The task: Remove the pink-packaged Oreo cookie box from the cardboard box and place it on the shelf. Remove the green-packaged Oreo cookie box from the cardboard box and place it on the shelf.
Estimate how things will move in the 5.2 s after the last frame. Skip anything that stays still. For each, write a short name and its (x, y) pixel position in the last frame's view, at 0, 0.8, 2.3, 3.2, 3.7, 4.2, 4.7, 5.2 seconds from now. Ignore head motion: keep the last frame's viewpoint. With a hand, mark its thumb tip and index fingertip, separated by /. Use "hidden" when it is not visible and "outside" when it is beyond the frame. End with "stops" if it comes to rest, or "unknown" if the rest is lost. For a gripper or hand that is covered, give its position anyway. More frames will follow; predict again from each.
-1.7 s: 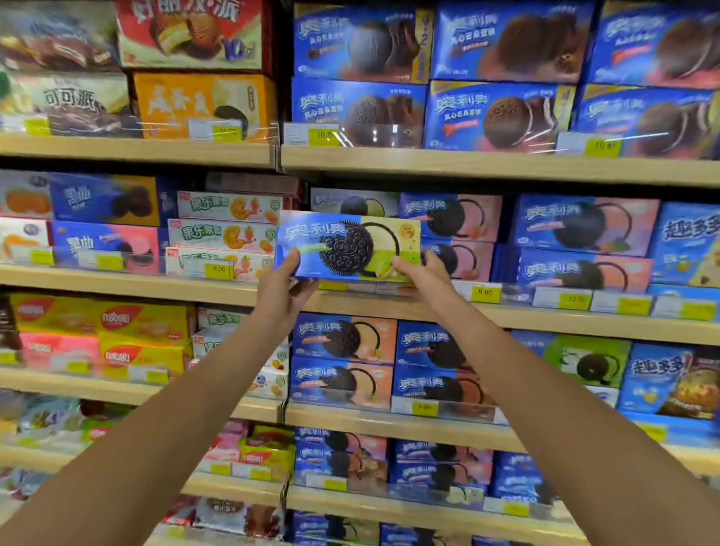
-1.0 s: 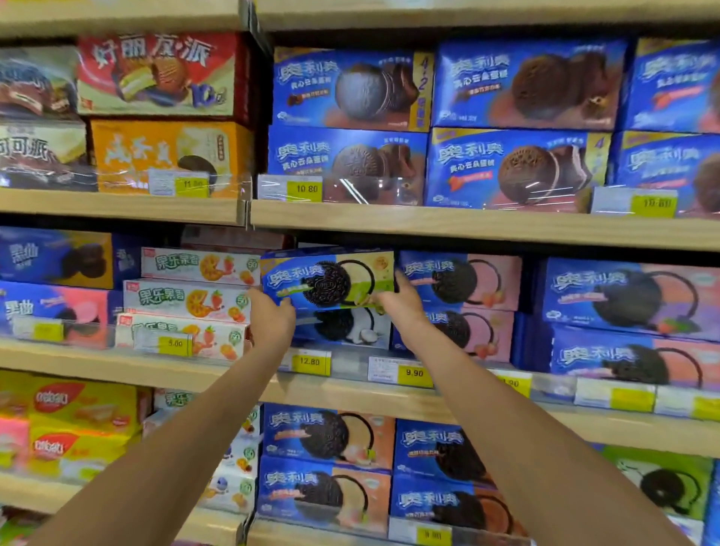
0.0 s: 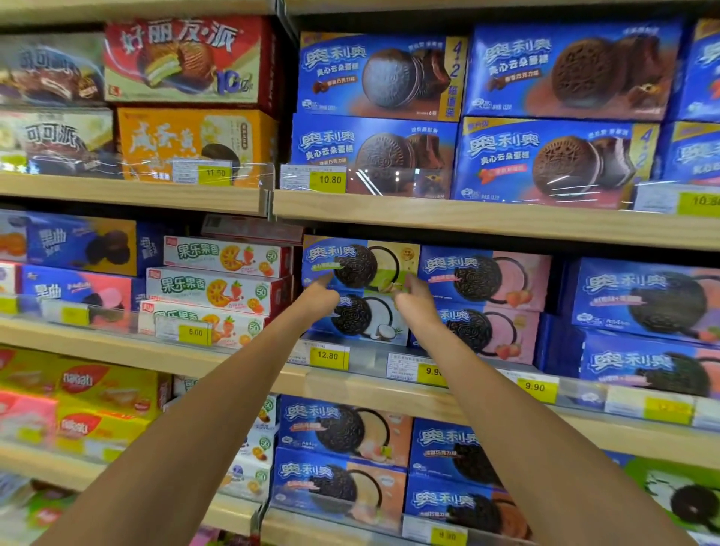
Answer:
pink and blue Oreo box: hidden hidden outside outside outside outside (319, 544) (442, 318)
left hand: (331, 297)/(331, 272) (335, 314)/(337, 302) outside outside outside outside (286, 538)/(278, 504) (366, 322)/(350, 303)
right hand: (393, 290)/(402, 276) (381, 314)/(376, 308) outside outside outside outside (392, 488)/(385, 471) (514, 316)/(511, 300)

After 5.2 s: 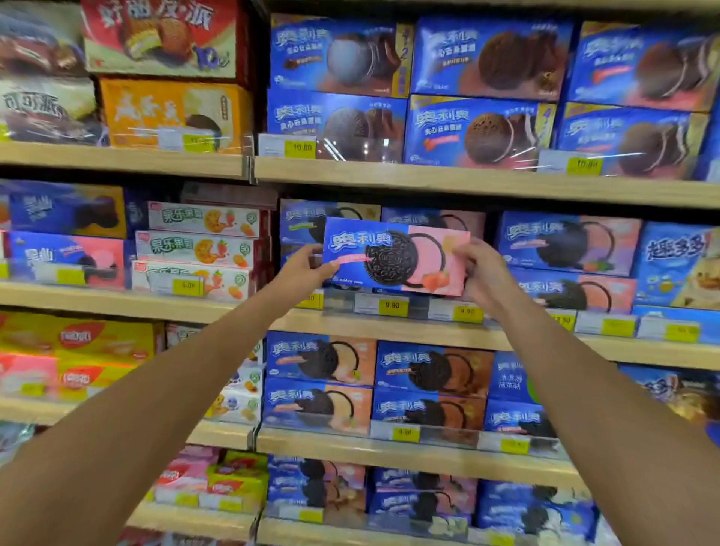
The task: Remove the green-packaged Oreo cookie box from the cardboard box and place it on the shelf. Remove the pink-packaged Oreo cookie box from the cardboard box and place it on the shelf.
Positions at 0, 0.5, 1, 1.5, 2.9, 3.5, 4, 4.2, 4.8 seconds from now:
pink and blue Oreo box: (396, 257) (420, 274) (424, 278) (435, 279) stops
left hand: (337, 263)/(324, 251) (381, 271)/(365, 269) (388, 270)/(385, 264) (364, 298)/(362, 292) outside outside outside outside outside
right hand: (450, 254)/(448, 241) (459, 265)/(451, 254) (454, 270)/(446, 265) (421, 301)/(415, 294) outside outside outside outside outside

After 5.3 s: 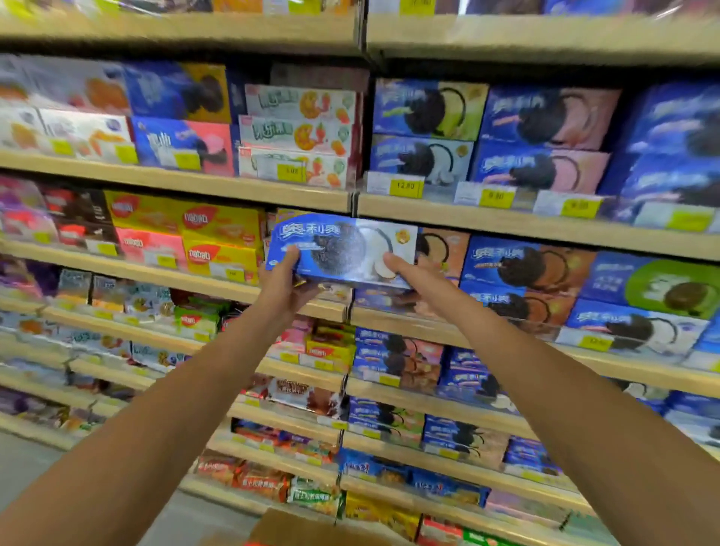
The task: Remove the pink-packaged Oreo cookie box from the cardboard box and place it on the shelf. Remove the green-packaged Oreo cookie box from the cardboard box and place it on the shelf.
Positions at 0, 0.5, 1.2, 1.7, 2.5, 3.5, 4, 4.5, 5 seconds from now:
white and blue Oreo box: (342, 250) (425, 143) (422, 170) (420, 166) (414, 161) stops
left hand: (294, 249)/(297, 254) (371, 150)/(357, 147) (432, 161)/(418, 135) (431, 161)/(420, 132) (399, 229)/(402, 224) outside outside outside outside
right hand: (381, 252)/(392, 256) (474, 142)/(488, 128) (476, 145)/(485, 144) (491, 165)/(491, 140) (441, 237)/(428, 237) outside outside outside outside

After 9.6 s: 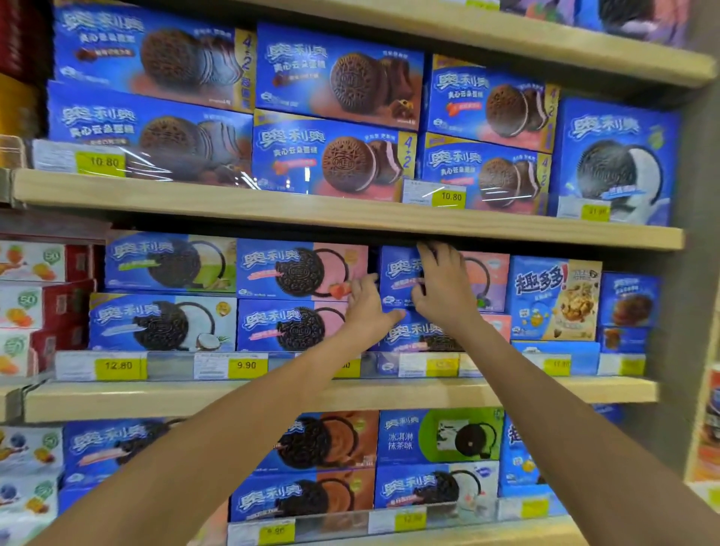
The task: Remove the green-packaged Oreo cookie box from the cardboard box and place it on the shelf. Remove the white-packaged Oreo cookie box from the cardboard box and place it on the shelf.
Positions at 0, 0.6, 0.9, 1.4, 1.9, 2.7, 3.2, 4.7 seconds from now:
green and blue Oreo box: hidden hidden hidden outside outside outside outside (97, 420)
left hand: (402, 313)/(376, 280) (292, 336)/(301, 314) (165, 444)/(181, 423) outside outside outside outside outside
right hand: (417, 290)/(421, 253) (340, 323)/(331, 311) (217, 424)/(212, 421) outside outside outside outside (174, 430)/(182, 438)

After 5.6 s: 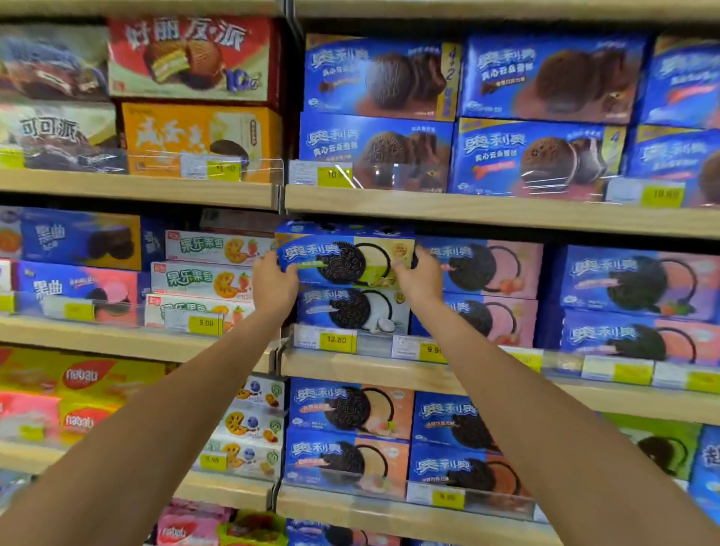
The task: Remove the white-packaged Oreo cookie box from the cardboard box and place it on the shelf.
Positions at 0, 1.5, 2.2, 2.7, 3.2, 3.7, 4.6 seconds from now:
left hand: (294, 264)/(287, 259) (373, 288)/(369, 264) outside outside outside outside outside
right hand: (392, 256)/(404, 246) (439, 287)/(436, 268) outside outside outside outside outside

